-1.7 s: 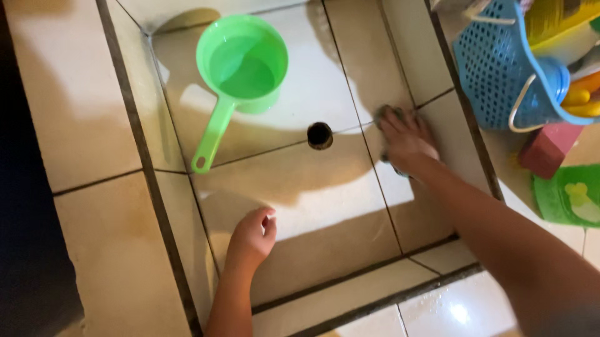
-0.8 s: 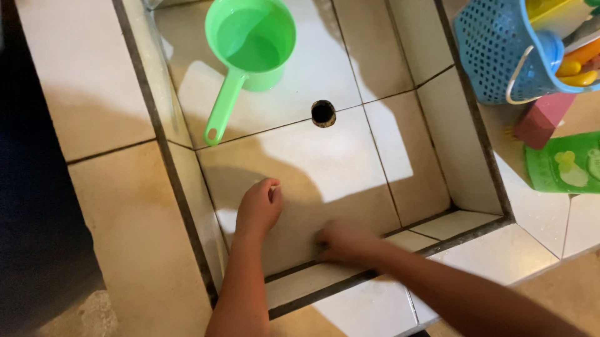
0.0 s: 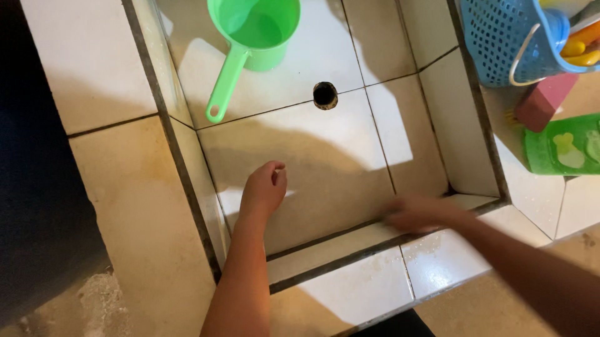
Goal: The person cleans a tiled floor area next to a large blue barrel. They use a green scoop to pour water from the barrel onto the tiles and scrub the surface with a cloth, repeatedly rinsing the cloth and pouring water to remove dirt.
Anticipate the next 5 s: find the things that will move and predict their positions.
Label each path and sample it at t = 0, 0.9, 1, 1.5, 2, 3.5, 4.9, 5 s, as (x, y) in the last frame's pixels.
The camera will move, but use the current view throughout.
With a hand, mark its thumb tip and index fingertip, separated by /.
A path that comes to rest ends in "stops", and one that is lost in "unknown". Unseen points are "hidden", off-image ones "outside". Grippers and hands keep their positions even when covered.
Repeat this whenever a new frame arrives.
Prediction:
grey-green cleaning cloth: (389, 215) (427, 208) (429, 203) (244, 253) (242, 253) (243, 246) (215, 136) (210, 121)
left hand: (285, 175)/(283, 169) (277, 216)/(280, 212) (269, 211)/(275, 203) (97, 254)/(141, 228) (113, 250)/(153, 233) (129, 244)/(161, 238) (140, 245)/(163, 248) (140, 244)/(162, 248)
right hand: (389, 222)/(383, 220) (427, 212)/(422, 204) (425, 208)/(420, 202) (243, 261)/(245, 252) (244, 265)/(238, 249) (244, 252)/(246, 237) (217, 142)/(213, 134) (213, 135)/(209, 126)

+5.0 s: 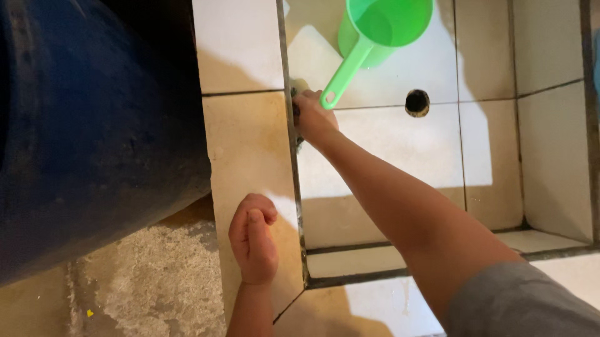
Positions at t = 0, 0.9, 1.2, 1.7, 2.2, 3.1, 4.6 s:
green plastic water scoop: (383, 24) (383, 24) (383, 24) (383, 24) (383, 24) (383, 24) outside
grey-green cleaning cloth: (297, 110) (305, 194) (318, 191) (305, 135) (337, 121) (351, 191) (444, 111)
left hand: (255, 213)/(268, 221) (256, 208)/(270, 219) (258, 209)/(271, 220) (261, 211)/(272, 222) (261, 210)/(272, 222) (318, 110)/(300, 88) (355, 56)/(339, 66)
right hand: (297, 125)/(295, 116) (308, 194)/(306, 187) (317, 184)/(316, 174) (302, 166)/(297, 145) (330, 139)/(324, 118) (370, 199)/(354, 189) (440, 123)/(442, 107)

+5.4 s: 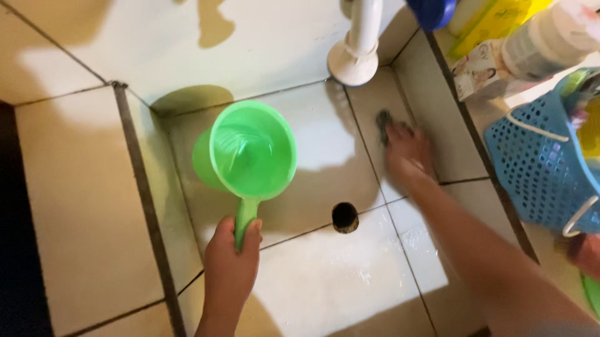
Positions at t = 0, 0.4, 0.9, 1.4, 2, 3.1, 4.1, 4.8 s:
green plastic water scoop: (248, 154) (258, 154) (257, 153) (255, 151) (221, 139) (223, 141) (287, 253) (260, 322)
grey-green cleaning cloth: (385, 126) (394, 139) (388, 135) (380, 126) (291, 97) (329, 141) (414, 213) (313, 326)
left hand: (259, 222)/(252, 232) (263, 222)/(260, 232) (263, 220)/(258, 236) (261, 219)/(256, 233) (252, 209)/(240, 221) (255, 214)/(244, 220) (303, 331)/(291, 336) outside
right hand: (393, 143)/(390, 125) (406, 151)/(398, 132) (397, 146)/(392, 130) (385, 153)/(381, 130) (281, 118)/(291, 97) (324, 166)/(321, 150) (400, 237)/(399, 220) outside

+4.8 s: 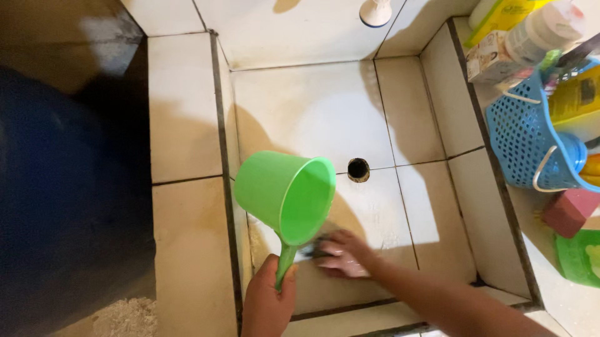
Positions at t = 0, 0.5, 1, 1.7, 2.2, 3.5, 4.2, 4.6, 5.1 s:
green plastic water scoop: (286, 198) (262, 229) (185, 161) (11, 64) outside outside (193, 145) (246, 139) (270, 161)
grey-green cleaning cloth: (319, 248) (319, 248) (256, 178) (229, 128) (241, 144) (293, 167) (313, 155) (321, 153) (356, 178)
left hand: (293, 269)/(285, 269) (274, 315)/(264, 304) (202, 252)/(194, 247) (71, 183)/(58, 186) (25, 239)/(14, 234) outside (200, 235)/(196, 241) (262, 217)/(246, 229) (271, 204)/(278, 220)
right hand: (328, 264)/(317, 257) (313, 226)/(307, 225) (264, 153)/(246, 152) (241, 96)/(221, 109) (259, 118)/(231, 126) (310, 150)/(288, 147) (323, 132)/(316, 140) (325, 127)/(306, 124) (359, 153)/(350, 162)

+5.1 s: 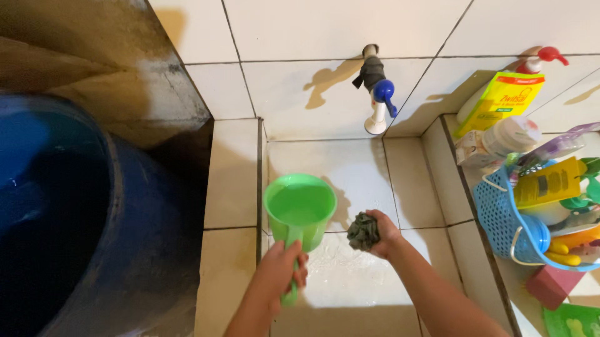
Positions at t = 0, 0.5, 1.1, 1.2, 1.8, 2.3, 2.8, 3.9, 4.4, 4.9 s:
green plastic water scoop: (299, 212) (290, 136) (327, 132) (325, 128) (378, 218) (420, 165) (398, 175) (351, 165) (360, 168) (359, 167)
grey-green cleaning cloth: (363, 231) (362, 220) (373, 221) (376, 224) (405, 242) (427, 231) (418, 200) (407, 122) (432, 118) (434, 100)
left hand: (296, 244)/(300, 257) (299, 164)/(300, 177) (327, 156)/(323, 165) (329, 150)/(325, 157) (382, 213)/(381, 223) (427, 187)/(424, 201) (411, 228)/(399, 226) (360, 207)/(357, 211) (368, 207)/(365, 212) (369, 205)/(367, 210)
right hand: (366, 211)/(358, 218) (369, 199)/(360, 206) (382, 202)/(372, 207) (386, 204)/(375, 209) (417, 222)/(406, 226) (448, 223)/(427, 217) (429, 188)/(413, 183) (416, 120)/(424, 123) (449, 110)/(450, 110) (438, 99)/(450, 91)

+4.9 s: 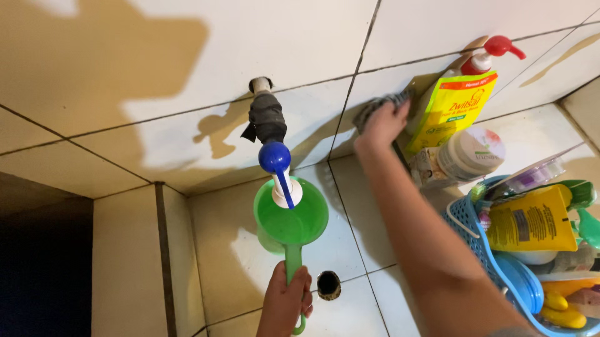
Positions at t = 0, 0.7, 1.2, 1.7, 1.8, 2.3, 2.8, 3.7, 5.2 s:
green plastic water scoop: (291, 216) (266, 233) (305, 285) (289, 309) (281, 311) (247, 305) (139, 334) outside outside
grey-green cleaning cloth: (380, 109) (345, 185) (367, 270) (342, 277) (334, 282) (289, 299) (238, 317) (266, 301) outside
left hand: (305, 269)/(303, 274) (287, 288)/(286, 296) outside outside outside outside outside outside outside
right hand: (383, 109)/(398, 96) (349, 171)/(347, 164) (383, 260)/(367, 250) (352, 256)/(339, 258) (344, 261)/(326, 260) (287, 276)/(269, 269) (230, 276)/(221, 284) (280, 279)/(271, 280) outside

